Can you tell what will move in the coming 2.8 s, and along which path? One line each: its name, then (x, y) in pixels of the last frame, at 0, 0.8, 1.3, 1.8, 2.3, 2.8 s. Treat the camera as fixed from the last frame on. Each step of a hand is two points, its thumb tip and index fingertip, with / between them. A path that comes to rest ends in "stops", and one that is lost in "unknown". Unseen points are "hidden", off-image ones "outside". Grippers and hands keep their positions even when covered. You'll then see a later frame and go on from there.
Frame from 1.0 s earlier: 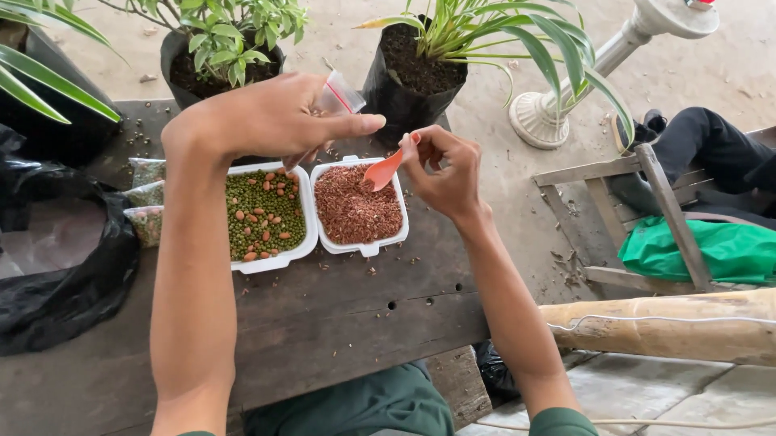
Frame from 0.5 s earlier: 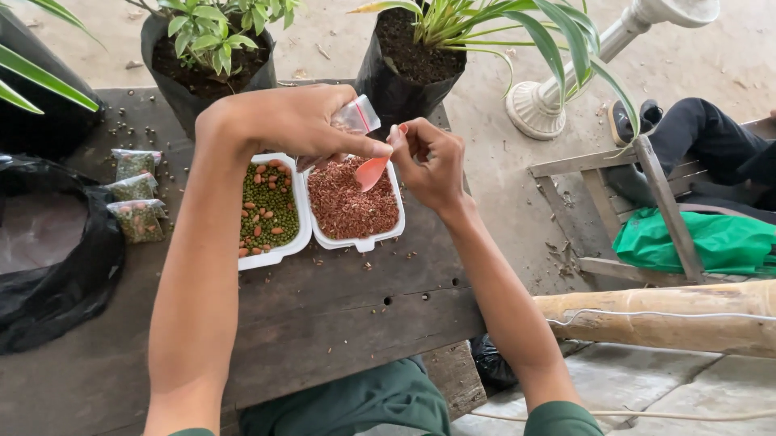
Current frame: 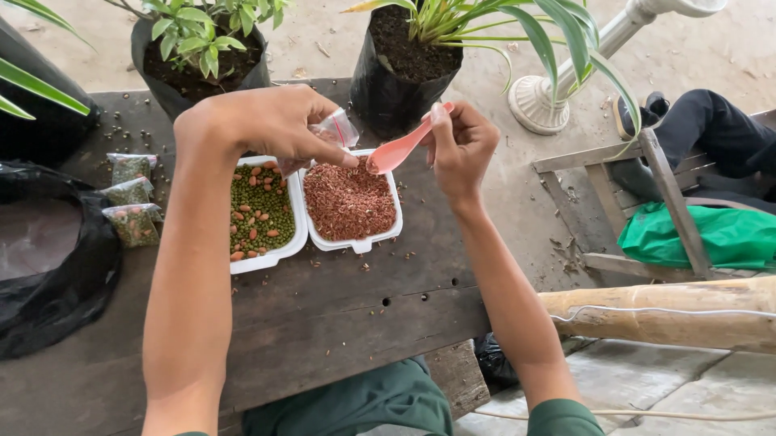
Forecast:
small orange plastic spoon: (403, 145) (392, 131) (365, 134) (336, 158) (356, 211) (372, 195)
small clear zip bag with red stripe: (336, 130) (351, 131) (280, 89) (294, 96) (299, 81) (301, 86)
left hand: (355, 161)/(337, 157) (358, 179)/(346, 163) (311, 137)/(294, 113) (354, 145)/(281, 114) (354, 124)/(318, 124) (348, 130)/(312, 121)
right hand: (439, 105)/(425, 126) (426, 146)/(413, 133) (403, 127)/(392, 121) (369, 152)/(359, 143) (375, 161)/(379, 181) (361, 142)/(370, 161)

